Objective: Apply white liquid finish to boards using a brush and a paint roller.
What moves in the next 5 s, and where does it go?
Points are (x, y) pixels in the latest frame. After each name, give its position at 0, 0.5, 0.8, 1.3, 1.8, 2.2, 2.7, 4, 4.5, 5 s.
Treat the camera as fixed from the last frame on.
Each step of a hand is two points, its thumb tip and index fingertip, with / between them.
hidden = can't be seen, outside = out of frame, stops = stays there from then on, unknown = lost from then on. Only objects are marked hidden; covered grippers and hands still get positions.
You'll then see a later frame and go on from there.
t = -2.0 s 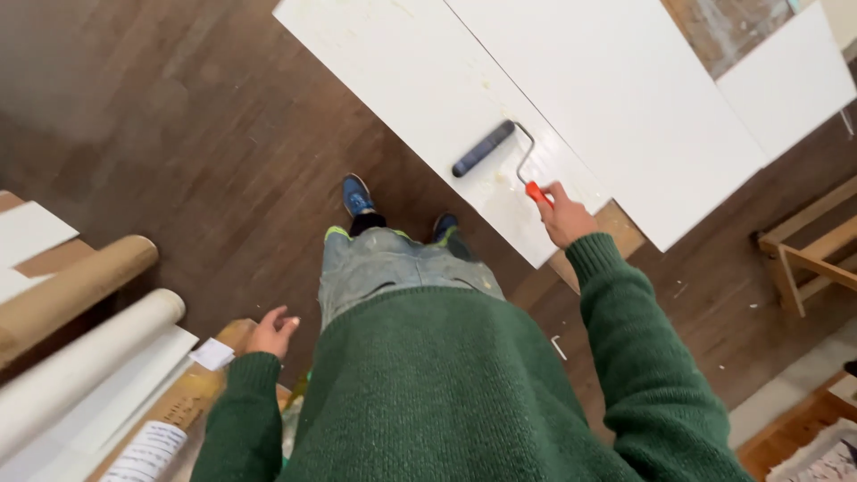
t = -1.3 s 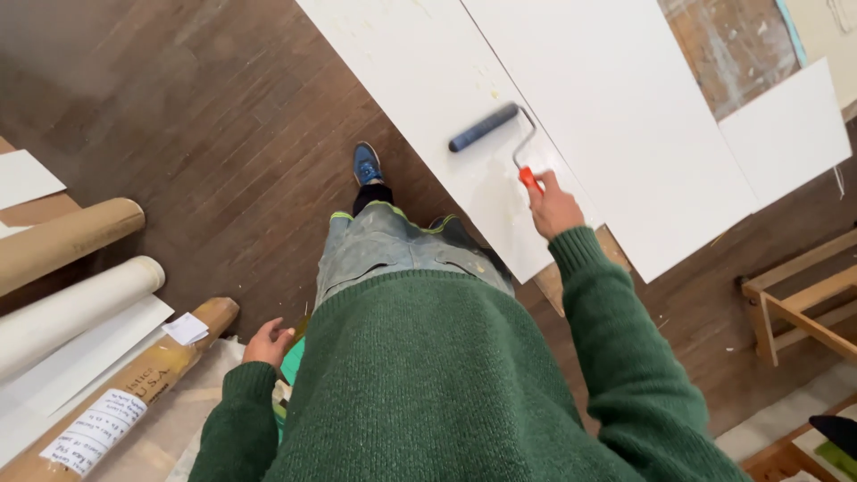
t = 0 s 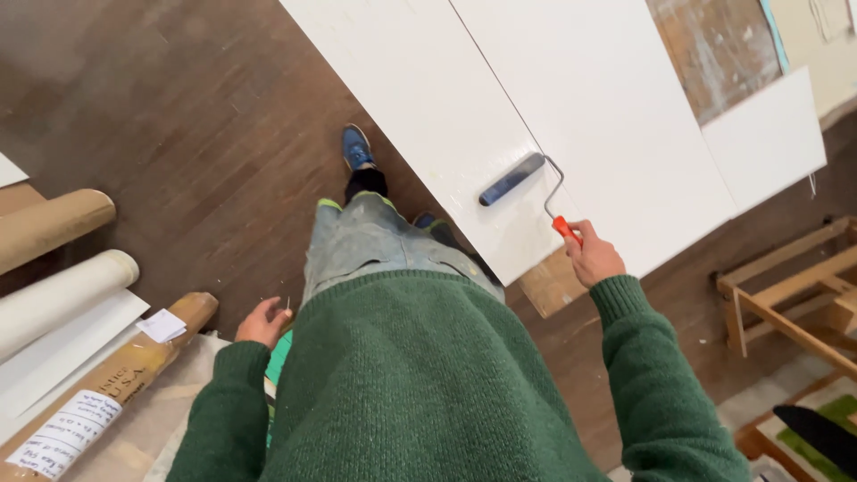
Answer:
paint roller with orange handle: (524, 173) (415, 14) (424, 23) (528, 192) (469, 129) (371, 21) (465, 159) (344, 3) (450, 152) (436, 152)
left hand: (289, 310)/(277, 296) (277, 298)/(265, 284) (275, 289)/(262, 274) (280, 291)/(268, 276) (283, 304)/(272, 291) (278, 303)/(267, 292) (275, 283)/(265, 268) (270, 313)/(257, 301) (276, 306)/(264, 293) (278, 313)/(266, 301)
right hand: (568, 238)/(572, 229) (465, 79)/(475, 75) (472, 91)/(483, 85) (572, 255)/(578, 246) (521, 191)/(529, 180) (424, 91)/(435, 88) (502, 230)/(509, 220) (393, 75)/(403, 65) (487, 221)/(495, 212) (475, 218)/(483, 209)

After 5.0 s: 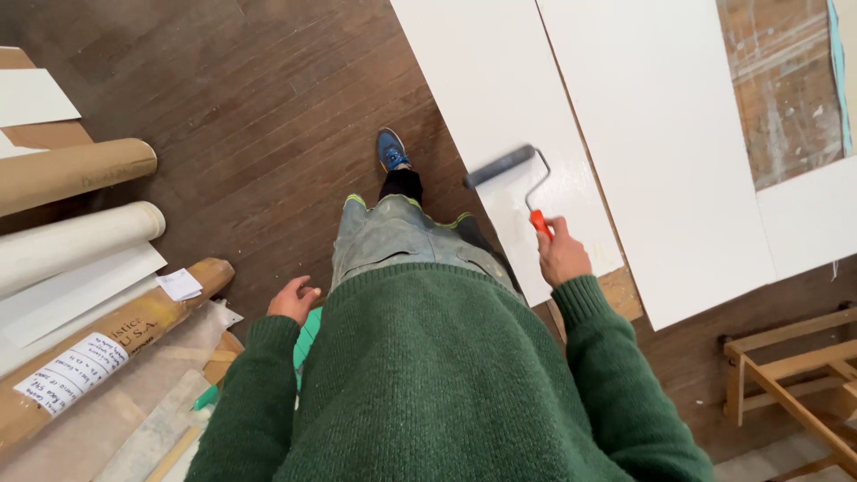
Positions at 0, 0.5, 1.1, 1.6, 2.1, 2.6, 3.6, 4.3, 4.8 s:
paint roller with orange handle: (513, 161) (474, 53) outside (628, 229) (599, 245) (555, 116) (629, 205) (678, 315) (686, 303)
short narrow white board: (502, 107) (502, 107) (502, 107) (502, 107) (502, 107) (502, 107) (502, 107) (576, 207) (569, 202)
left hand: (318, 289)/(307, 275) (312, 293)/(300, 281) (306, 275)/(295, 261) (361, 211)/(354, 193) (342, 245)/(334, 226) (309, 270)/(298, 255) (356, 200)/(349, 179) (369, 211)/(362, 186) (374, 207)/(365, 183)
right hand: (540, 233)/(548, 225) (503, 133)/(513, 127) (501, 90)/(508, 81) (622, 319)/(626, 310) (619, 317)/(625, 309) (585, 188)/(591, 184) (589, 279)/(598, 285) (605, 337)/(611, 335) (613, 329)/(614, 329)

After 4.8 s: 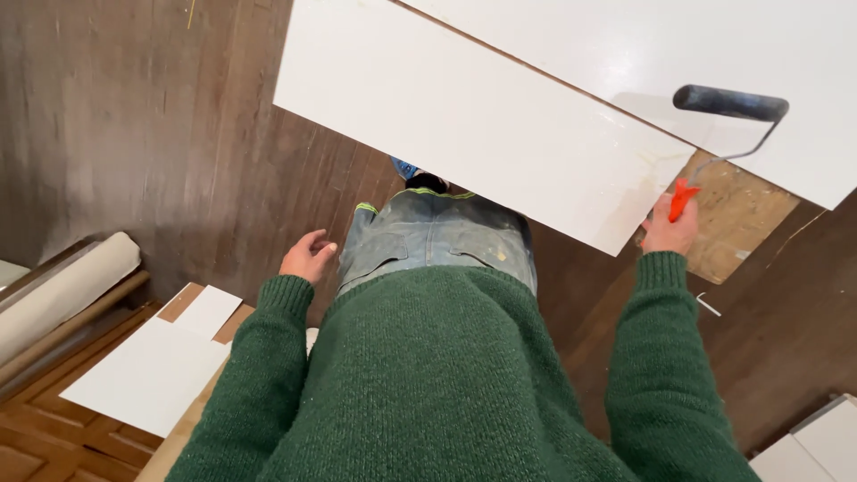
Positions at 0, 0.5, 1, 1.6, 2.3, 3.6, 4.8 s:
paint roller with orange handle: (737, 104) (717, 107) (692, 75) (512, 42) (505, 39) outside outside
short narrow white board: (471, 118) (458, 112) (453, 107) (423, 106) stops
left hand: (332, 246)/(321, 231) (367, 175)/(356, 169) (376, 153)/(361, 149) (368, 159)/(358, 144) (363, 158)/(352, 143) (370, 163)/(364, 143) (367, 157)/(366, 141)
right hand: (663, 197)/(669, 194) (647, 196)/(651, 195) (679, 183)/(685, 177) (580, 80)/(600, 94) (570, 76)/(593, 101) outside outside

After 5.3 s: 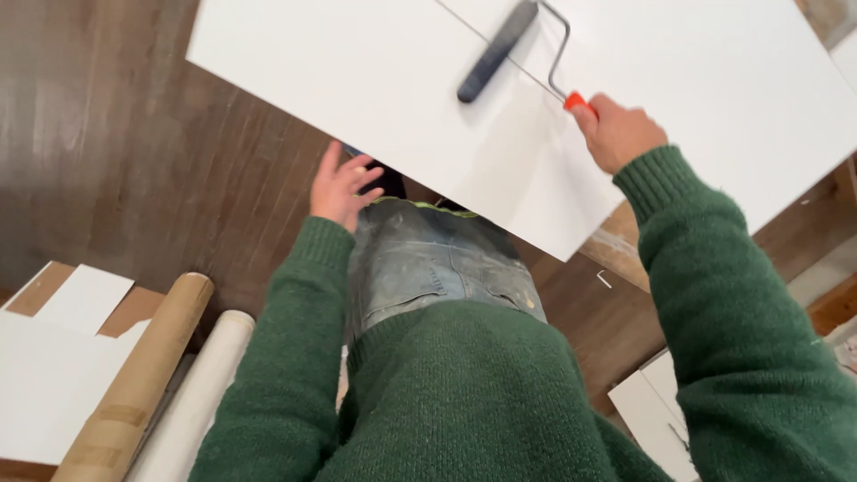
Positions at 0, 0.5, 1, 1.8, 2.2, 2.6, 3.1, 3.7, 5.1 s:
paint roller with orange handle: (509, 40) (632, 182) (624, 198) (566, 183) (569, 232) (492, 186) (505, 168) (540, 148) (515, 229)
short narrow white board: (402, 96) (402, 96) (402, 96) (402, 96) (402, 96) (402, 96) (402, 96) (402, 96) (301, 5)
left hand: (361, 172)/(341, 142) (407, 209)/(384, 179) (448, 242)/(427, 215) (418, 280)/(395, 254) (373, 328)/(351, 309) (366, 352)/(342, 331) (347, 385)/(328, 371) (262, 310)/(243, 292) outside
right hand: (579, 107)/(594, 121) (692, 245)/(695, 245) (683, 254)/(689, 257) (623, 232)/(629, 235) (631, 282)/(641, 278) (555, 232)/(562, 223) (562, 214)/(565, 206) (570, 231)/(555, 233) (446, 272)/(443, 265)

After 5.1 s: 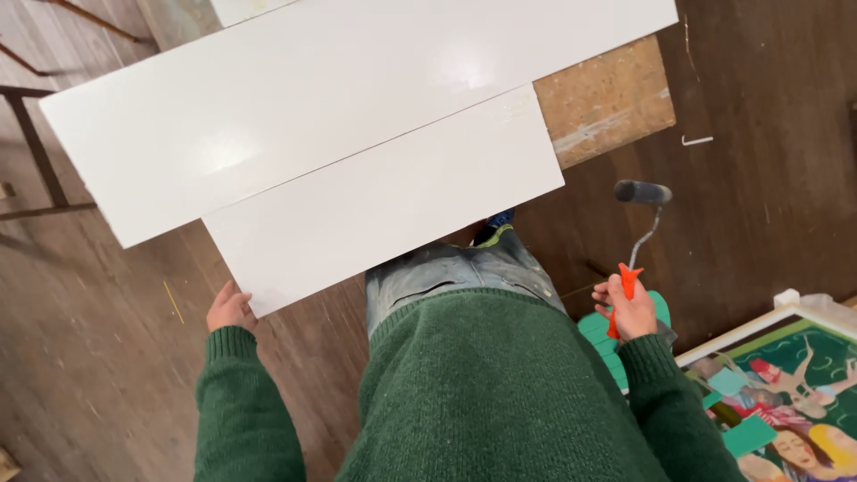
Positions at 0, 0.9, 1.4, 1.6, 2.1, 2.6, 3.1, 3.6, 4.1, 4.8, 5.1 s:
paint roller with orange handle: (645, 195) (589, 179) (546, 159) (557, 160) (607, 85) (584, 166) (626, 104) (576, 171) (640, 145) (643, 88) outside
short narrow white board: (391, 198) (459, 157) (463, 152) (475, 152) stops
left hand: (247, 296)/(232, 282) (320, 266)/(312, 256) (322, 266)/(315, 255) (320, 267)/(316, 256) (319, 271)/(311, 260) (321, 272)/(312, 261) (316, 280)/(301, 270) (316, 294)/(301, 281) (312, 307)/(297, 298) (325, 330)/(311, 324) (348, 341)/(337, 334)
right hand: (615, 277)/(611, 274) (590, 256)/(589, 260) (546, 232)/(542, 240) (538, 222)/(541, 235) (590, 97)/(586, 113) (566, 226)/(569, 236) (595, 129)/(587, 145) (521, 207)/(509, 212) (606, 150)/(593, 149) (623, 103)/(608, 105) (662, 86)/(646, 90)

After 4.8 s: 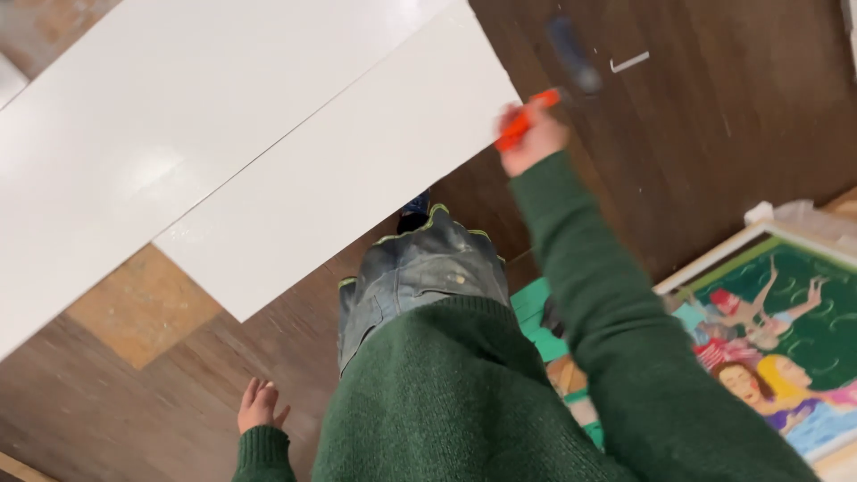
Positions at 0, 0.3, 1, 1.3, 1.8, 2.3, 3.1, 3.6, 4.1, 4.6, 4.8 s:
paint roller with orange handle: (560, 83) outside (129, 91) (229, 33) outside outside (76, 114) outside (24, 179) (133, 62) (122, 54)
left hand: (268, 387)/(256, 378) (301, 382)/(290, 373) (344, 386)/(333, 376) (354, 388)/(342, 377) (320, 367)/(307, 355) (339, 383)/(326, 373) (343, 384)/(334, 377) (357, 381)/(350, 377) (340, 369)/(334, 364) (335, 356)/(327, 351) (343, 359)/(337, 353)
right hand: (540, 102)/(525, 105) (576, 88)/(561, 91) (173, 49)/(202, 41) outside outside outside (104, 93)/(128, 72) outside (39, 158)/(67, 134) (158, 51)/(191, 31) (145, 38)/(177, 19)

